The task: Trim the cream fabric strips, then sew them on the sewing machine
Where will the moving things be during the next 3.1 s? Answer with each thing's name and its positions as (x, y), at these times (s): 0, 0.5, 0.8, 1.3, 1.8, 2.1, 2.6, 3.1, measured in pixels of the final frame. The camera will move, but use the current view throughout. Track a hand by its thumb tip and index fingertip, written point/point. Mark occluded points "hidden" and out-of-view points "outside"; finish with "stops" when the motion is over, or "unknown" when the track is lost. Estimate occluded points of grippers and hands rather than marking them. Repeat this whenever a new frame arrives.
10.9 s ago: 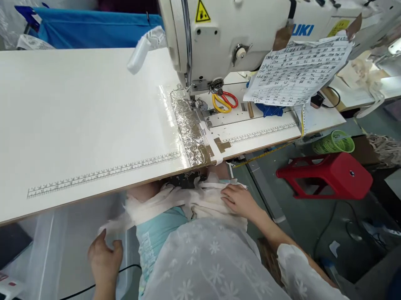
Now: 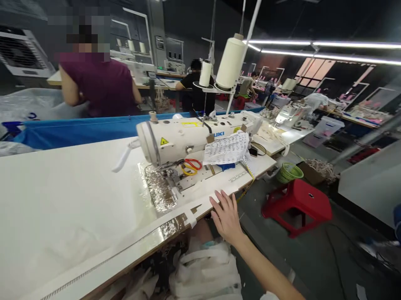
cream fabric strip: (141, 233) (165, 216) (162, 218) outside outside hidden hidden hidden
cream fabric strip: hidden hidden hidden hidden hidden (202, 264) (187, 294) (141, 242)
right hand: (212, 209)/(207, 196) (216, 195)/(214, 186) (217, 193)/(216, 184) (205, 242)/(199, 243) (210, 266)/(211, 271) (207, 273)/(212, 276) (197, 270)/(203, 267) (216, 172)/(214, 171)

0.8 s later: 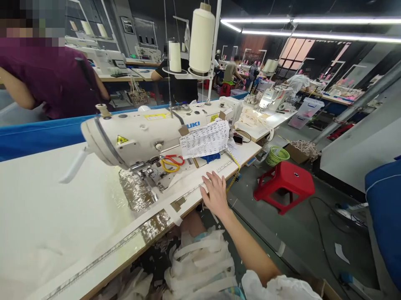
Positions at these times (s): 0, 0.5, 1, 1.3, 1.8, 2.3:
cream fabric strip: (141, 221) outside outside hidden hidden hidden
cream fabric strip: hidden hidden hidden (190, 259) (165, 298) (110, 253)
right hand: (202, 186)/(201, 177) (191, 238)/(185, 239) (201, 258)/(202, 262) (194, 267)/(200, 269) (175, 272)/(186, 265) (194, 166)/(194, 165)

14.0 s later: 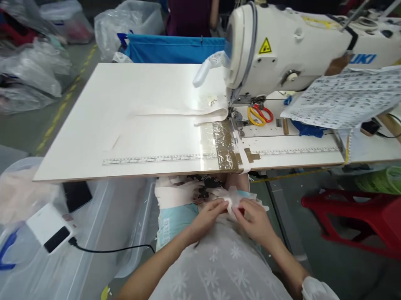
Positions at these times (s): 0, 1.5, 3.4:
cream fabric strip: (232, 203) (212, 152) (204, 156)
left hand: (229, 201)/(231, 210) (136, 169)/(128, 155) (129, 166)/(126, 155)
right hand: (238, 204)/(239, 211) (274, 166)/(275, 153) unknown

